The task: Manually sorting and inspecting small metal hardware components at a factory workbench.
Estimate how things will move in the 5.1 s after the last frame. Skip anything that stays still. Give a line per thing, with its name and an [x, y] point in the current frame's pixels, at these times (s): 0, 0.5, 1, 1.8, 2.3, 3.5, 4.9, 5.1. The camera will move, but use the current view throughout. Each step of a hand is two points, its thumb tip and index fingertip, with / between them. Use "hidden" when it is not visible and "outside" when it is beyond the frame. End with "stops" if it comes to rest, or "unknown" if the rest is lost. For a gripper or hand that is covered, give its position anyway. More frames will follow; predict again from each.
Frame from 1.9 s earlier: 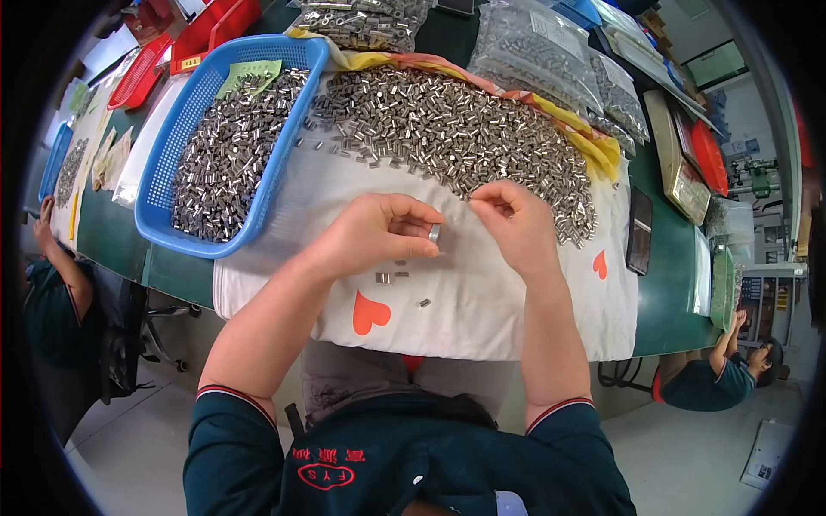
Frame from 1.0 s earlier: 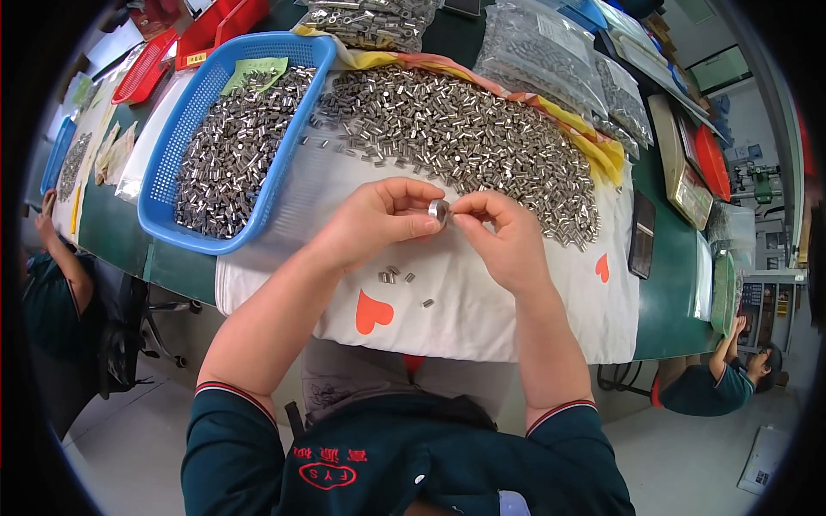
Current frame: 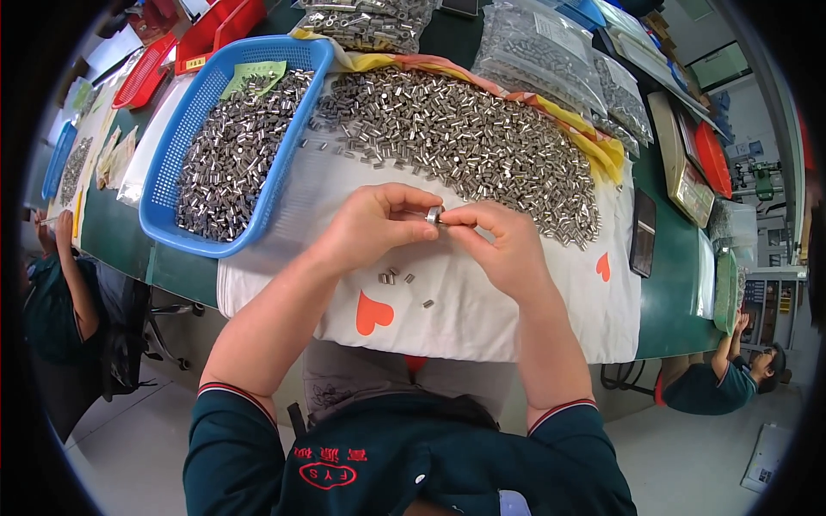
silver ring gauge: [434, 215] [441, 244] [433, 215] [434, 216] [444, 253] [439, 231] [441, 208] [444, 216]
small metal sleeve: hidden hidden [451, 210] [439, 223] hidden hidden hidden hidden
left hand: [431, 231]/[436, 203] [435, 262]/[446, 235] [432, 230]/[438, 204] [432, 231]/[434, 204] [439, 269]/[448, 242] [434, 245]/[442, 221] [438, 221]/[438, 196] [440, 231]/[442, 205]
right hand: [455, 225]/[456, 218] [470, 201]/[474, 196] [463, 213]/[468, 211] [453, 226]/[457, 220] [461, 194]/[464, 186] [454, 223]/[455, 211] [452, 216]/[451, 210] [452, 225]/[451, 217]

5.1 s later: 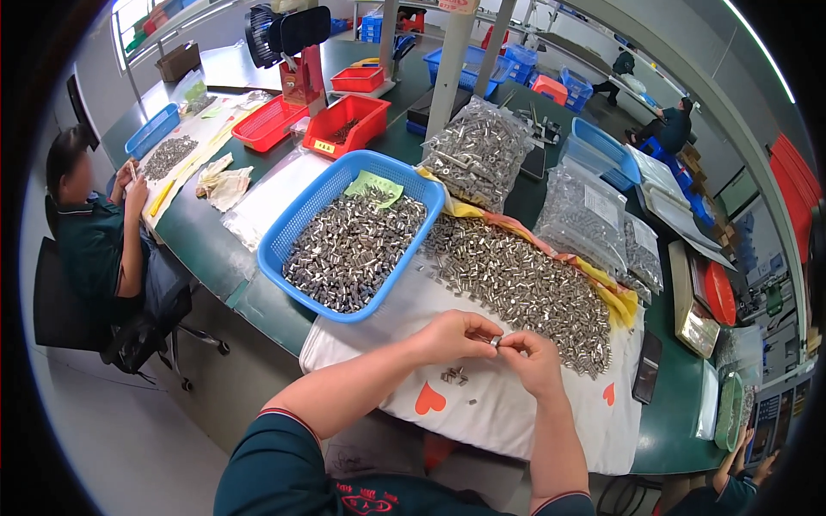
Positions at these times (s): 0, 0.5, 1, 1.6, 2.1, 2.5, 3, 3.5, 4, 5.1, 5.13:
silver ring gauge: [496, 342] [494, 366] [501, 361] [488, 337] [489, 346] [489, 350] [491, 339] [491, 336] [491, 355] [488, 344] [488, 344]
left hand: [491, 352]/[495, 334] [486, 377]/[496, 361] [492, 372]/[501, 355] [484, 347]/[490, 328] [485, 356]/[494, 338] [483, 362]/[492, 345] [489, 348]/[494, 332] [489, 347]/[493, 331] [483, 366]/[494, 351] [486, 353]/[493, 337] [486, 354]/[493, 338]
right hand: [500, 350]/[500, 344] [507, 326]/[509, 322] [510, 333]/[510, 326] [499, 346]/[499, 340] [501, 349]/[502, 342] [509, 337]/[512, 333] [501, 349]/[501, 344] [502, 349]/[502, 338] [514, 333]/[516, 331] [499, 349]/[501, 341] [502, 348]/[504, 339]

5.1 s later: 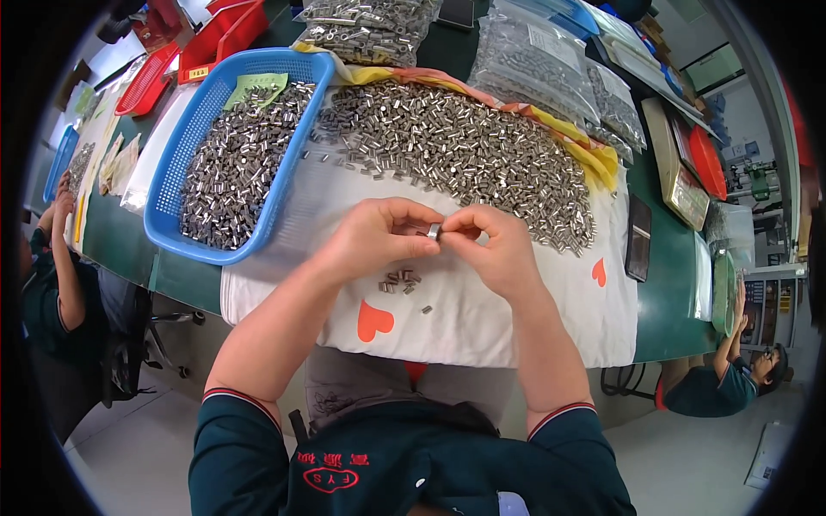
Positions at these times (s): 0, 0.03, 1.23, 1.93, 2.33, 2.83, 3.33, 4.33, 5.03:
small metal sleeve: hidden hidden [440, 233] [437, 275] stops
right hand: [448, 237]/[448, 225] [453, 234]/[453, 223] [446, 239]/[448, 230] [471, 210]/[474, 206] [463, 225]/[465, 221] [451, 236]/[453, 232] [474, 206]/[477, 201] [448, 237]/[451, 229] [481, 232]/[484, 231]

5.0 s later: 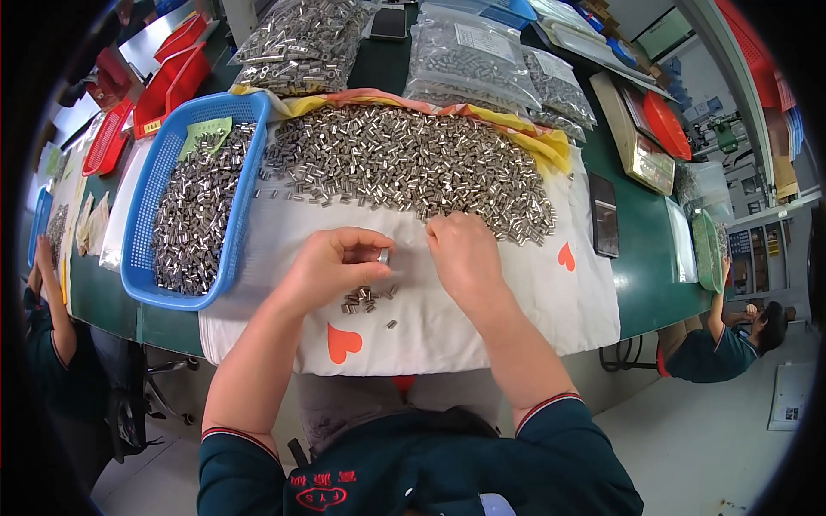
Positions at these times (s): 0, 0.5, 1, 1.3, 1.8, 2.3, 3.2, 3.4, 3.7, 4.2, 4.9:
silver ring gauge: [383, 257] [386, 243] [384, 243] [388, 247] [392, 257] [387, 244] [387, 253] [390, 254] [393, 253] [383, 243] [397, 248]
small metal sleeve: hidden [418, 230] [391, 244] [394, 248] hidden hidden hidden hidden hidden hidden hidden
small metal sleeve: hidden hidden hidden hidden hidden hidden hidden hidden [439, 227] [392, 244] hidden
left hand: [385, 272]/[389, 247] [386, 257]/[389, 233] [385, 257]/[388, 232] [387, 258]/[389, 232] [389, 275]/[397, 249] [386, 260]/[390, 234] [388, 267]/[394, 243] [387, 270]/[395, 245] [389, 269]/[396, 245] [385, 258]/[390, 228] [393, 265]/[396, 240]
right hand: [435, 237]/[438, 236] [424, 237]/[421, 233] [400, 250]/[398, 244] [403, 250]/[403, 241] [439, 219]/[439, 214] [412, 243]/[411, 238] [428, 226]/[430, 219] [431, 221]/[436, 216] [426, 224]/[431, 220] [404, 246]/[405, 237] [411, 253]/[411, 244]

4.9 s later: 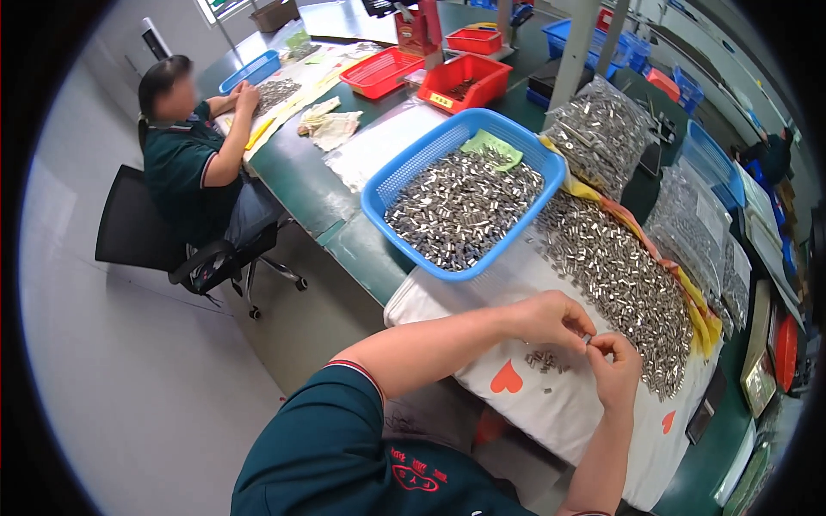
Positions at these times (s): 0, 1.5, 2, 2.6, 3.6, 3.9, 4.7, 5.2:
silver ring gauge: [587, 341] [605, 323] [601, 327] [610, 345] [570, 345] [576, 326] [573, 328] [569, 343]
left hand: [579, 350]/[588, 334] [594, 332]/[601, 320] [590, 339]/[601, 319] [592, 354]/[607, 334] [561, 357]/[577, 344] [571, 335]/[583, 317] [567, 339]/[577, 322] [563, 352]/[576, 338]
right hand: [589, 350]/[594, 344] [618, 334]/[617, 329] [602, 339]/[603, 334] [604, 352]/[608, 347] [612, 348]/[612, 349] [588, 341]/[589, 334] [583, 344]/[587, 338] [601, 344]/[606, 343]

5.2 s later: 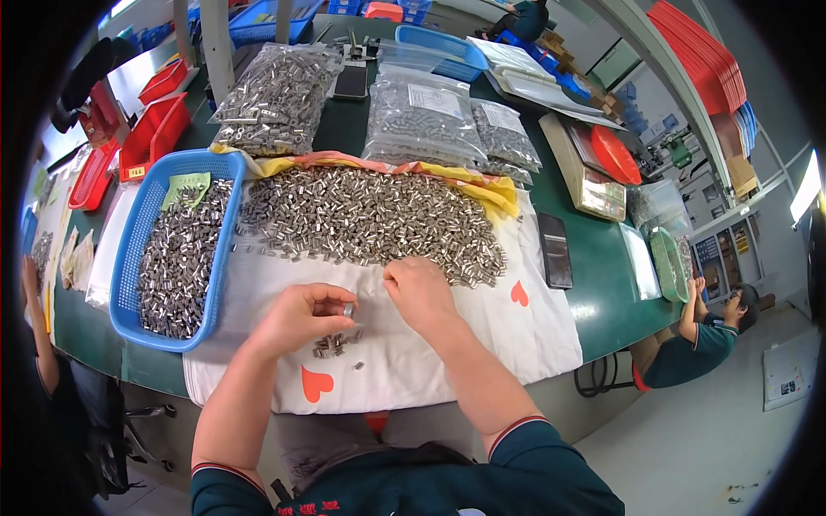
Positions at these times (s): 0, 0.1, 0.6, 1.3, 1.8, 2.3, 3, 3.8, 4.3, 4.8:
silver ring gauge: [348, 311] [345, 311] [346, 303] [344, 292] [354, 301] [357, 319] [356, 318] [347, 307] [336, 292] [339, 293]
left hand: [348, 323]/[354, 301] [347, 324]/[352, 303] [347, 317]/[350, 296] [344, 305]/[344, 280] [352, 315]/[355, 292] [358, 336]/[359, 312] [356, 334]/[358, 309] [349, 323]/[350, 298] [336, 305]/[338, 278] [339, 305]/[341, 281]
right hand: [388, 285]/[392, 279] [388, 283]/[391, 279] [393, 274]/[392, 271] [357, 298]/[356, 293] [371, 297]/[373, 290] [404, 279]/[406, 274] [411, 276]/[411, 277] [380, 288]/[380, 282] [353, 302]/[347, 294] [355, 300]/[353, 293]

